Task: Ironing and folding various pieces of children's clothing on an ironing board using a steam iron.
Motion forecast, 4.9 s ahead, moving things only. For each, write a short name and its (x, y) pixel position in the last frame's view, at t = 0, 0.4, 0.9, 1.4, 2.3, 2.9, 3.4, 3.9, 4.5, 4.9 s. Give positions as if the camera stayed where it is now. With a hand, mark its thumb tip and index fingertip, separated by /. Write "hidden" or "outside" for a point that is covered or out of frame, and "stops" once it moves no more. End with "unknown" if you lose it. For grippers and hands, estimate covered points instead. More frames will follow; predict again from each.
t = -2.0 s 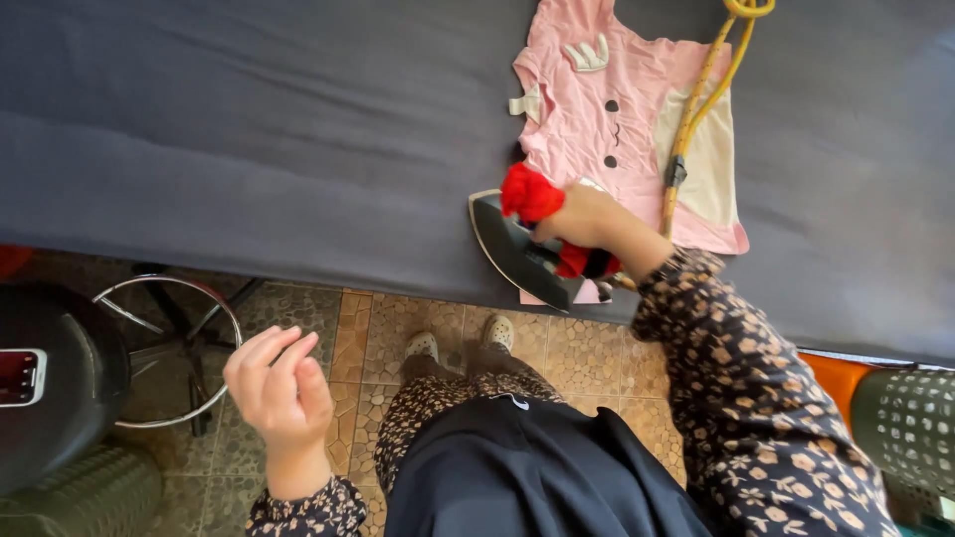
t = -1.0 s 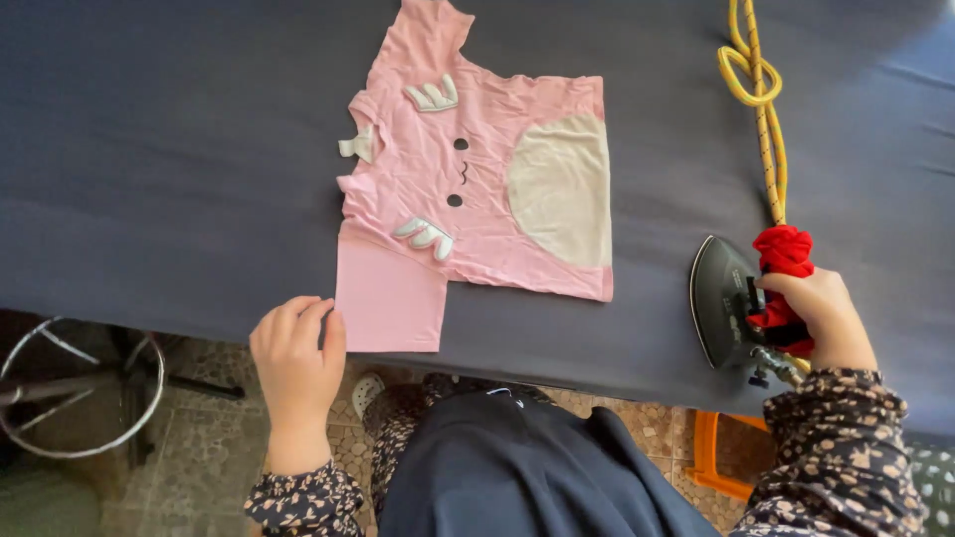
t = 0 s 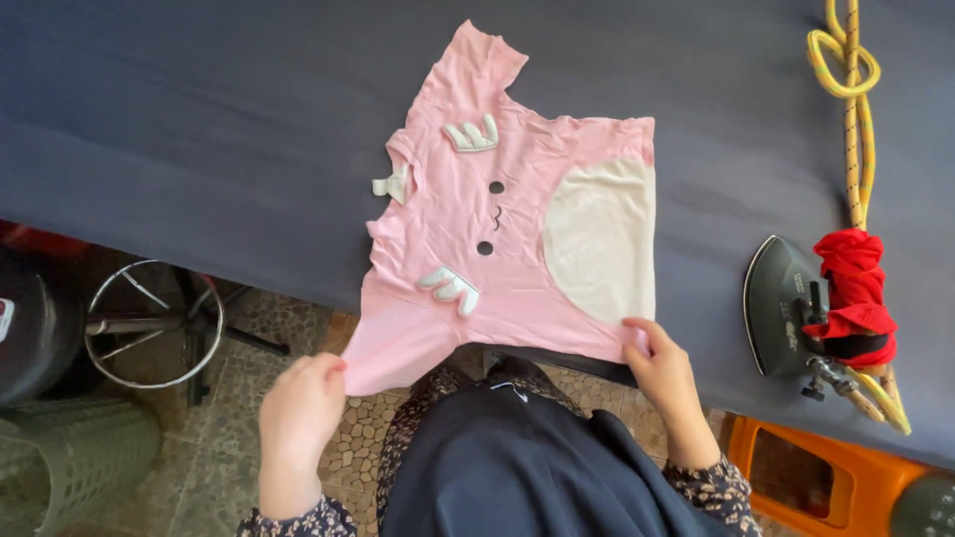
pink children's T-shirt with cartoon face: (510, 224) (514, 224) (513, 229) (513, 234) (504, 233) (507, 210) (507, 225) (512, 220) (510, 195) (496, 194)
left hand: (340, 373)/(345, 371) (378, 230)/(365, 243) (377, 197)/(353, 197) (410, 93)/(399, 117) (539, 108)/(521, 95) (529, 86)/(496, 75) (523, 83)/(498, 64) (411, 97)/(400, 94) (348, 171)/(340, 197) (351, 225)/(345, 240)
right hand: (625, 344)/(629, 320) (568, 277)/(588, 246) (561, 229)/(597, 205) (588, 165)/(608, 142) (653, 125)/(657, 122) (536, 169)/(540, 132) (639, 125)/(655, 122) (644, 117)/(654, 117) (520, 147)/(524, 116) (377, 206)/(369, 160)

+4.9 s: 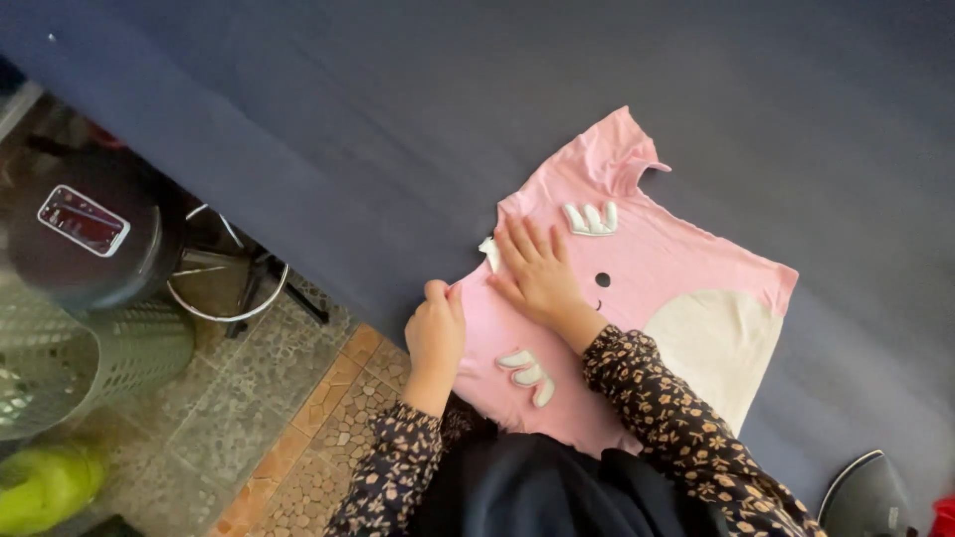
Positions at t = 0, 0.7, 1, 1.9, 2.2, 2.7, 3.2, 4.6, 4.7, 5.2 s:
steam iron with red-wrapped handle: (880, 504) (880, 504) (880, 504) (880, 504) (880, 504) (883, 535) (887, 517) (587, 369) (615, 384) (597, 464)
pink children's T-shirt with cartoon face: (612, 316) (601, 329) (600, 329) (619, 345) (641, 367) (643, 371) (609, 321) (593, 333) (596, 330) (603, 330)
left hand: (458, 290)/(446, 299) (449, 325)/(442, 330) (460, 338)/(458, 300) (564, 467)/(568, 457) (657, 502)/(654, 474) outside (442, 392)/(439, 386) (410, 436)/(415, 458) (400, 429)/(408, 449) (388, 399)/(391, 420)
right hand: (489, 281)/(498, 232) (497, 318)/(507, 276) (512, 391)/(527, 342) outside outside outside outside (569, 399)/(594, 370) (596, 421)/(625, 402) (603, 529)/(616, 504)

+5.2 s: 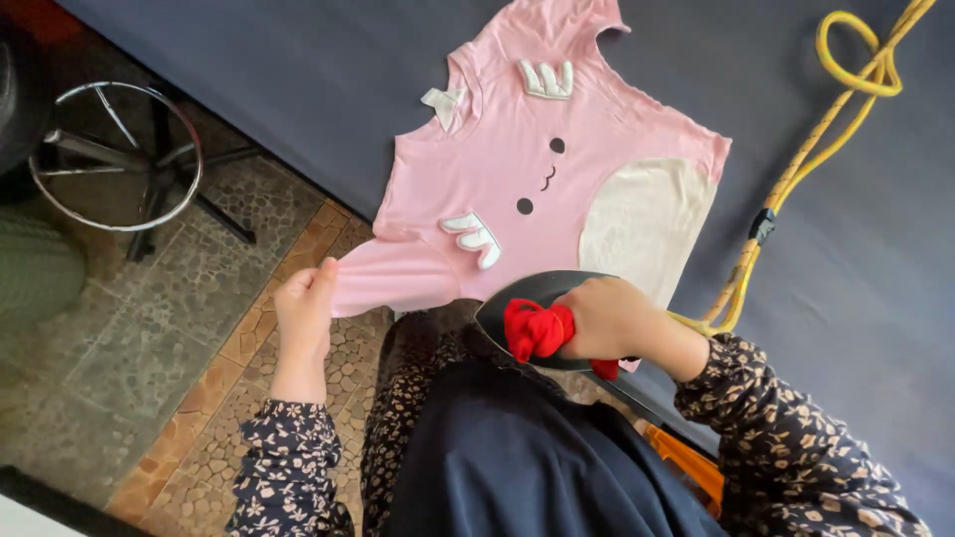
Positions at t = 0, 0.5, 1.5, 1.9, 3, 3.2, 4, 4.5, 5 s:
steam iron with red-wrapped handle: (549, 321) (582, 301) (644, 292) (690, 195) (636, 292) (626, 265) (465, 112) (472, 178) (523, 165)
left hand: (333, 257)/(337, 281) (333, 266)/(337, 290) (347, 271)/(349, 292) (349, 274)/(351, 297) (364, 275)/(363, 293) (376, 272)/(378, 291) (374, 285)/(375, 304) (372, 307)/(373, 326) (369, 295)/(371, 313)
right hand: (560, 353)/(572, 334) (598, 315)/(609, 299) (673, 297)/(682, 290) (697, 182)/(713, 179) (662, 313)/(678, 301) (640, 275)/(655, 261) (444, 103)/(475, 86) (460, 168)/(484, 154) (519, 151)/(541, 140)

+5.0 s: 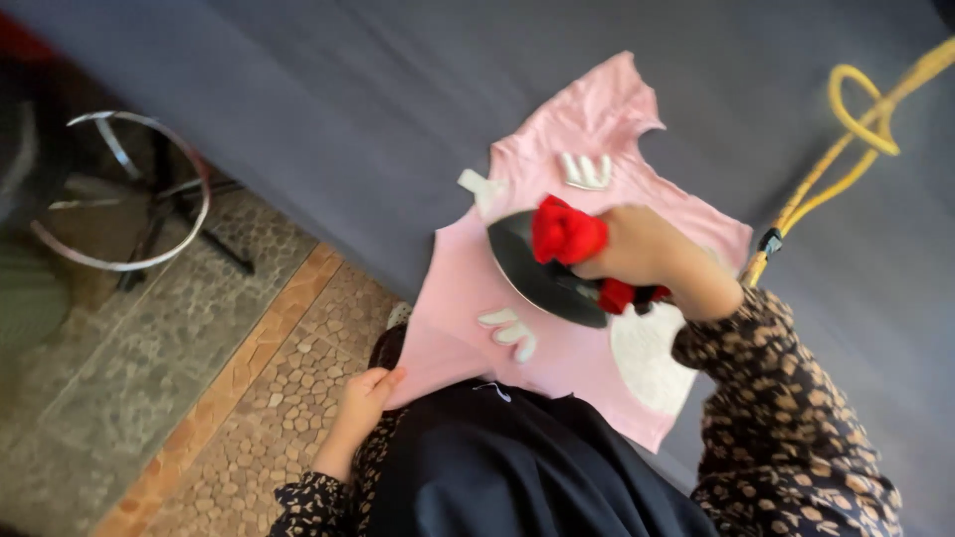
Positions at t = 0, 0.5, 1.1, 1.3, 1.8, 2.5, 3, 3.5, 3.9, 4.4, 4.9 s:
steam iron with red-wrapped handle: (561, 260) (750, 278) (819, 360) (815, 359) (817, 333) stops
pink children's T-shirt with cartoon face: (585, 268) (593, 279) (602, 279) (602, 279) (602, 279) (588, 274) (600, 282) (600, 282) (600, 282) (585, 280) (589, 278)
left hand: (394, 369)/(394, 387) (403, 359)/(392, 386) (345, 299)/(359, 301) (366, 283)/(381, 286) (432, 284)/(427, 267) (442, 282)/(430, 269) (527, 257)/(532, 237) (580, 318)/(582, 301) (579, 314)/(580, 301) (552, 136)/(540, 129) (565, 96)/(567, 93)
right hand: (575, 276)/(592, 258) (788, 267)/(794, 265) (874, 364)/(885, 369) (876, 367)/(882, 366) (876, 365)/(930, 371) (678, 441)/(679, 459) (934, 386)/(921, 394) (902, 363)/(914, 366) (911, 360)/(917, 369) (711, 254)/(723, 250) (733, 252)/(755, 237)

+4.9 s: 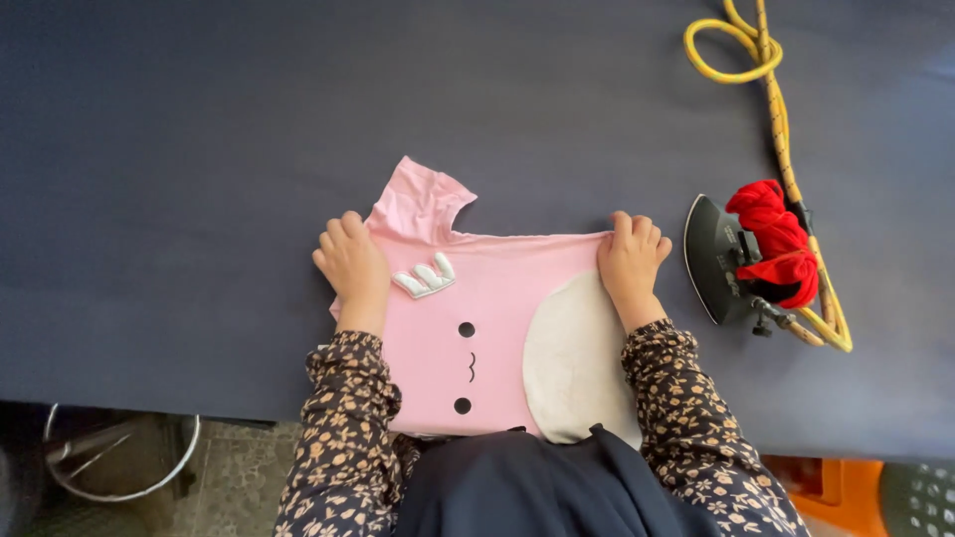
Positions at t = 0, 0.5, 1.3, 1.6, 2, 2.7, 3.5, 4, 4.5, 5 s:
steam iron with red-wrapped handle: (742, 255) (742, 255) (740, 253) (714, 253) (509, 263) (398, 299) (547, 241) (528, 256) (561, 348) (673, 251)
pink children's T-shirt with cartoon face: (488, 343) (491, 343) (491, 343) (491, 343) (501, 344) (509, 339) (508, 342) (503, 342) (496, 345) (492, 342)
left hand: (359, 231)/(360, 227) (516, 287)/(490, 240) (360, 370)/(366, 357) (300, 426)/(303, 416) (303, 428)/(308, 429) (342, 461)/(345, 470) (341, 461)/(347, 479) (342, 462)/(349, 478) (351, 436)/(355, 444) (346, 443)/(352, 453)
right hand: (609, 242)/(618, 223) (573, 270)/(597, 234) (753, 252)/(775, 242) (709, 254)/(731, 253) (482, 277)/(510, 262) (365, 330)/(390, 298) (531, 243)/(551, 234) (519, 255)/(540, 244) (559, 370)/(583, 348) (665, 249)/(689, 242)

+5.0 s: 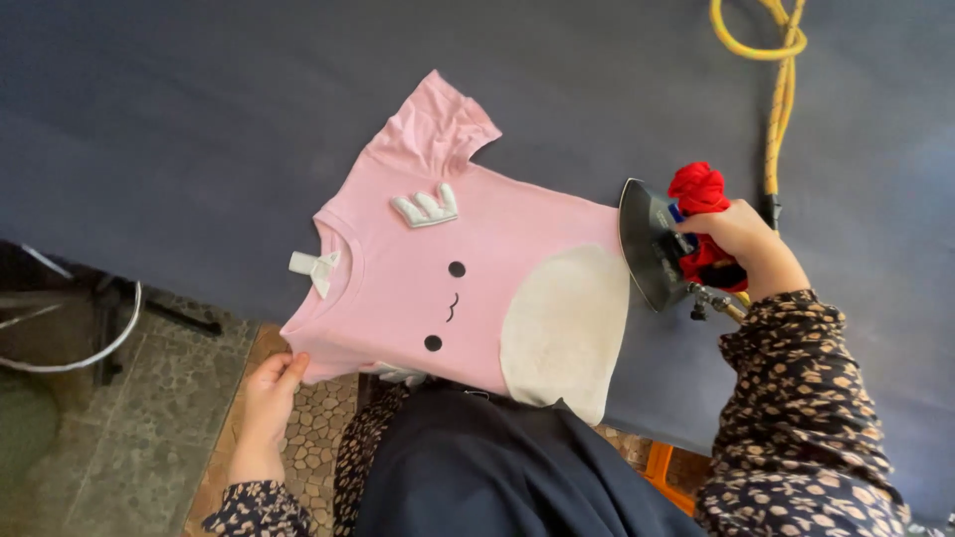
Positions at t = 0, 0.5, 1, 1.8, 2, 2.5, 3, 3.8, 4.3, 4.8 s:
steam iron with red-wrapped handle: (673, 242) (469, 242) (538, 339) (734, 247) (755, 257) (711, 288) stops
pink children's T-shirt with cartoon face: (470, 292) (473, 296) (468, 290) (454, 283) (454, 282) (443, 297) (470, 293) (462, 326) (438, 329) (437, 334)
left hand: (303, 353)/(307, 365) (294, 367)/(299, 376) (303, 349)/(306, 356) (296, 364)/(298, 364) (300, 359)/(304, 356) (285, 380)/(278, 366) (292, 373)/(285, 374) (334, 275)/(323, 259) (352, 243)/(337, 240) (352, 220)/(329, 228)
right hand: (670, 235)/(692, 235) (468, 253)/(494, 229) (553, 371)/(568, 348) (744, 231)/(754, 236) (767, 241)/(777, 236) (735, 289)/(799, 267) (582, 402)/(596, 402) (495, 323)/(497, 303) (435, 254)/(454, 260) (440, 236)/(450, 226)

